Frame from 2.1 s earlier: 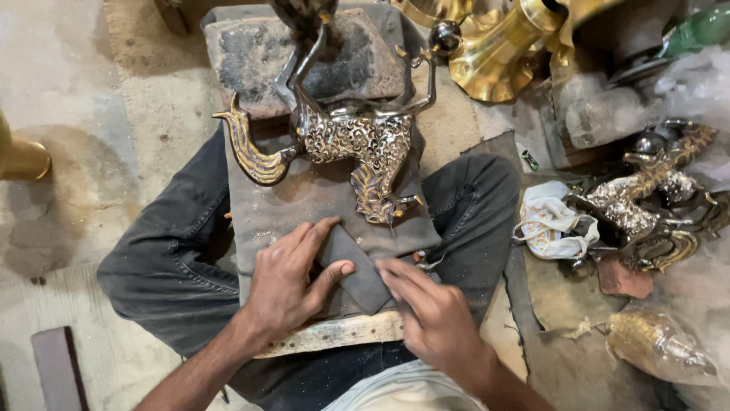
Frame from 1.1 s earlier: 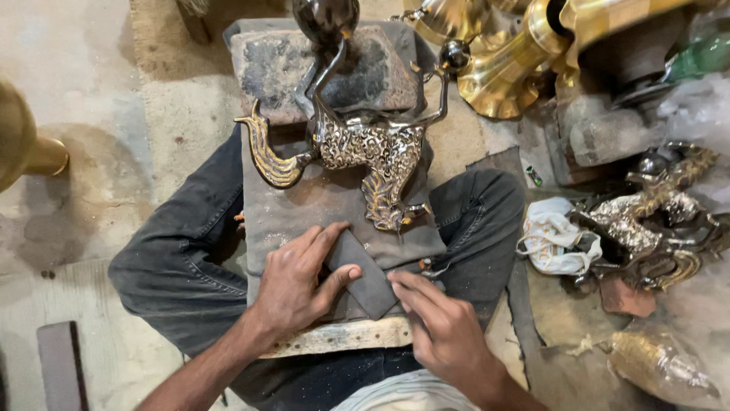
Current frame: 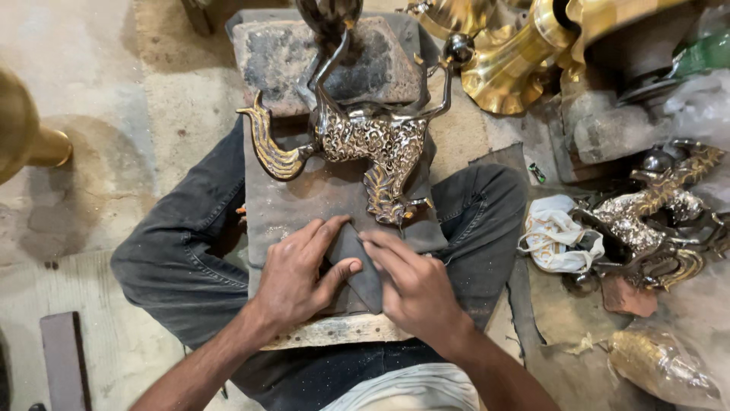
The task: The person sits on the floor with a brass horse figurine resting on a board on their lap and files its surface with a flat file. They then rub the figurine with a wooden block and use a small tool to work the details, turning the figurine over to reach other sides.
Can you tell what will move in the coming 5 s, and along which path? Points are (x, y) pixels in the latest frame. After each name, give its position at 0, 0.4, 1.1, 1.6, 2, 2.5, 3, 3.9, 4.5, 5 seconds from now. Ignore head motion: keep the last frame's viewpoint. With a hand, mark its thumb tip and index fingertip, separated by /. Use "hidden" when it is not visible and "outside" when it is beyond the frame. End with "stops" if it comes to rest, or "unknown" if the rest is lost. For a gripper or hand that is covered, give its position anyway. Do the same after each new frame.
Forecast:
flat grey sharpening stone: (358, 263) (364, 267) (364, 266) (368, 266) (368, 265) (367, 263) (371, 263) stops
small metal engraving chisel: hidden hidden hidden hidden hidden hidden (432, 302) (411, 278) (396, 249) (387, 244)
left hand: (360, 265)/(344, 216) (361, 266)/(347, 217) (362, 264)/(346, 215) (363, 264)/(349, 216) (364, 264)/(349, 216) (366, 262)/(351, 214) (370, 262)/(355, 214) (375, 251)/(359, 206) stops
right hand: (391, 276)/(371, 248) (403, 288)/(382, 258) (413, 301)/(394, 272) (422, 303)/(399, 273) (414, 296)/(395, 274) (409, 287)/(383, 253) (432, 313)/(432, 287) (418, 285)/(416, 274) (411, 268)/(406, 256) (406, 264)/(400, 252)

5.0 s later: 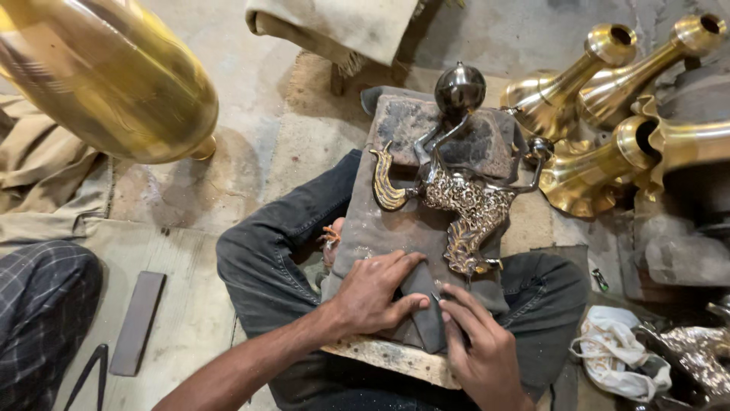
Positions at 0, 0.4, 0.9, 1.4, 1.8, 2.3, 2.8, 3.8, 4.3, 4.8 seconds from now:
small metal engraving chisel: (438, 301) (435, 300) (440, 316) (445, 332) (440, 324) (446, 345) (447, 342) (434, 304) (427, 286) (428, 280)
right hand: (451, 327)/(449, 312) (450, 330)/(448, 314) (446, 333)/(442, 316) (454, 352)/(449, 335) (450, 347)/(447, 328) (454, 360)/(452, 344) (454, 359)/(454, 342) (447, 340)/(445, 327) (440, 312)/(438, 296) (440, 309)/(437, 291)

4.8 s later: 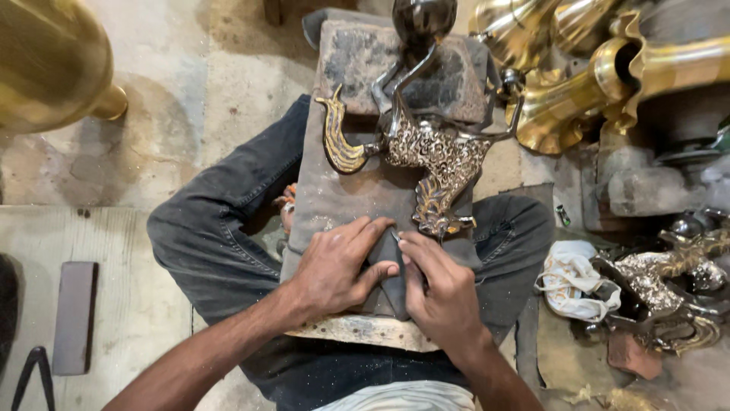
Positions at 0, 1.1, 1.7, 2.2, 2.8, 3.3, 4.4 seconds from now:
flat grey sharpening stone: (390, 263) (398, 276) (394, 273) (394, 274) (390, 269) (393, 273) (394, 274)
small metal engraving chisel: (397, 237) (421, 286) (405, 256) (403, 253) (398, 246) hidden hidden
right hand: (412, 266)/(407, 249) (431, 304)/(426, 288) (420, 281)/(415, 265) (419, 282)/(413, 264) (417, 273)/(409, 255) (422, 286)/(414, 266) (428, 294)/(421, 272)

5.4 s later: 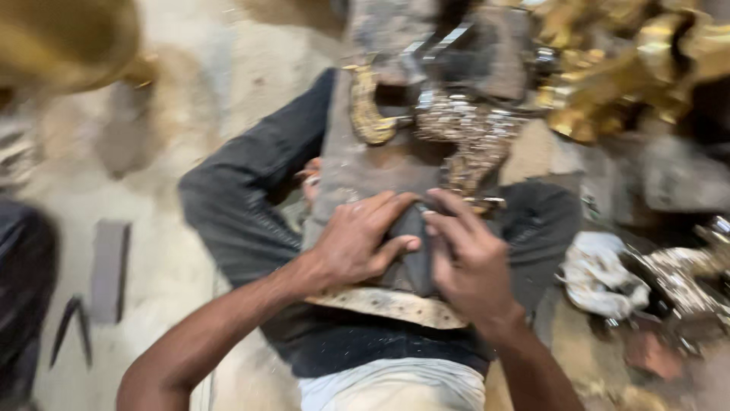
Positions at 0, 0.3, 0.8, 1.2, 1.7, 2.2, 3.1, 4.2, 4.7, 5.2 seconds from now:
flat grey sharpening stone: (413, 245) (317, 236) (212, 363) (221, 360) stops
small metal engraving chisel: (424, 209) (477, 234) (467, 237) (459, 274) (417, 180) (460, 119) (458, 133) (452, 119) (454, 121) (427, 71)
wooden mallet stick: hidden hidden hidden hidden (475, 315) (485, 269) (560, 119) (614, 84) (620, 77) (529, 128)
left hand: (416, 243)/(412, 197) (308, 228)/(311, 197) (228, 335)/(241, 320) (249, 280)/(258, 245) (406, 222)/(425, 196) (448, 138)/(474, 107) (427, 141)/(474, 106) (417, 139)/(471, 106) (412, 141)/(461, 110) (419, 145)/(446, 129)
right hand: (439, 235)/(431, 217) (485, 250)/(488, 237) (473, 248)/(477, 235) (458, 279)/(468, 237) (504, 244)/(521, 209) (469, 259)/(475, 239) (579, 187)/(592, 112) (579, 160)/(596, 94) (572, 178)/(599, 94) (565, 192)/(561, 134)

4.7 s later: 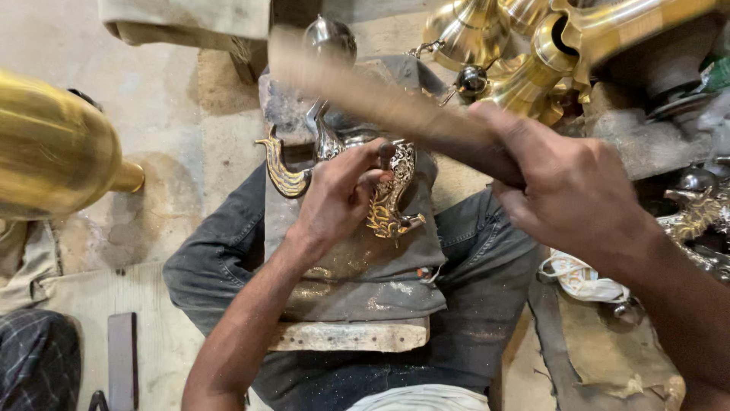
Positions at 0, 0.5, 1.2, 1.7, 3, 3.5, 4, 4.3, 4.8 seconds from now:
engraved brass horse figurine: (394, 163) (394, 163) (362, 155) (332, 205) (357, 238) (332, 237) (344, 263) (344, 265) (333, 276)
small metal engraving chisel: (384, 154) (350, 120) (301, 73) (276, 116) (356, 201) (320, 197) (339, 224) (335, 226) (303, 256)
wooden mallet stick: (399, 108) (403, 152) (426, 162) (391, 216) (338, 317) outside (425, 274) (449, 300) (508, 263)
left hand: (356, 180)/(385, 144) (365, 182)/(381, 162) (330, 104)/(305, 108) (302, 144)/(280, 142) (323, 239)/(325, 211) (289, 252)/(291, 219) (315, 280)/(307, 245) (322, 282)/(307, 244) (315, 282)/(315, 264)
right hand: (492, 179)/(477, 105) (505, 192)/(480, 142) (415, 235)/(416, 199) (402, 290)/(392, 245) (416, 362)/(388, 332) (414, 392)/(383, 367) (445, 364)/(421, 305) (449, 374)/(427, 328) (466, 314)/(473, 287)

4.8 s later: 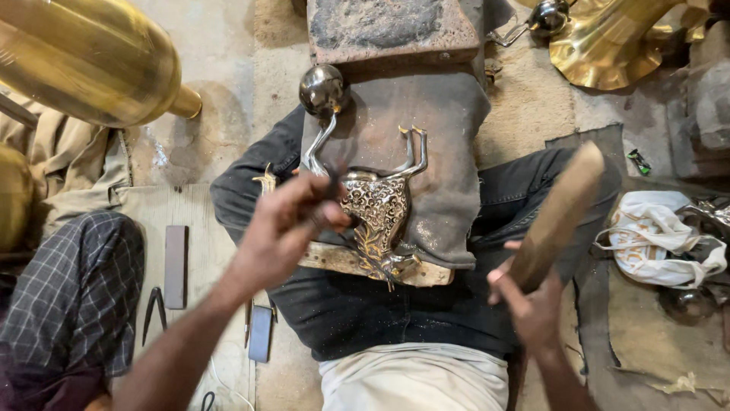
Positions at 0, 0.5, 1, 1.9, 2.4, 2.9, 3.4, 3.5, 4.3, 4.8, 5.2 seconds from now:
small metal engraving chisel: (334, 183) (368, 223) (368, 247) (373, 255) (374, 249) (376, 250) (377, 257) hidden hidden hidden (314, 203)
wooden mallet stick: (553, 223) (468, 133) (368, 190) (339, 163) (378, 123) (378, 143) (386, 206) (404, 209) (405, 215) (412, 199) (489, 207)
left hand: (342, 208)/(345, 194) (388, 248)/(369, 207) (390, 266)/(361, 228) (394, 274)/(368, 238) (393, 270)/(372, 238) (392, 270)/(373, 233) (387, 280)/(377, 247) (385, 277)/(386, 254) (384, 264)/(384, 235) (374, 268)/(380, 237) (339, 230)/(314, 177)
right hand: (497, 276)/(510, 250) (487, 193)/(500, 165) (465, 180)/(437, 139) (461, 156)/(428, 113) (466, 160)/(441, 121) (471, 168)/(445, 127) (445, 209)/(448, 148) (448, 199)/(445, 149) (485, 179)/(459, 148) (494, 194)/(468, 148) (517, 249)/(509, 214)

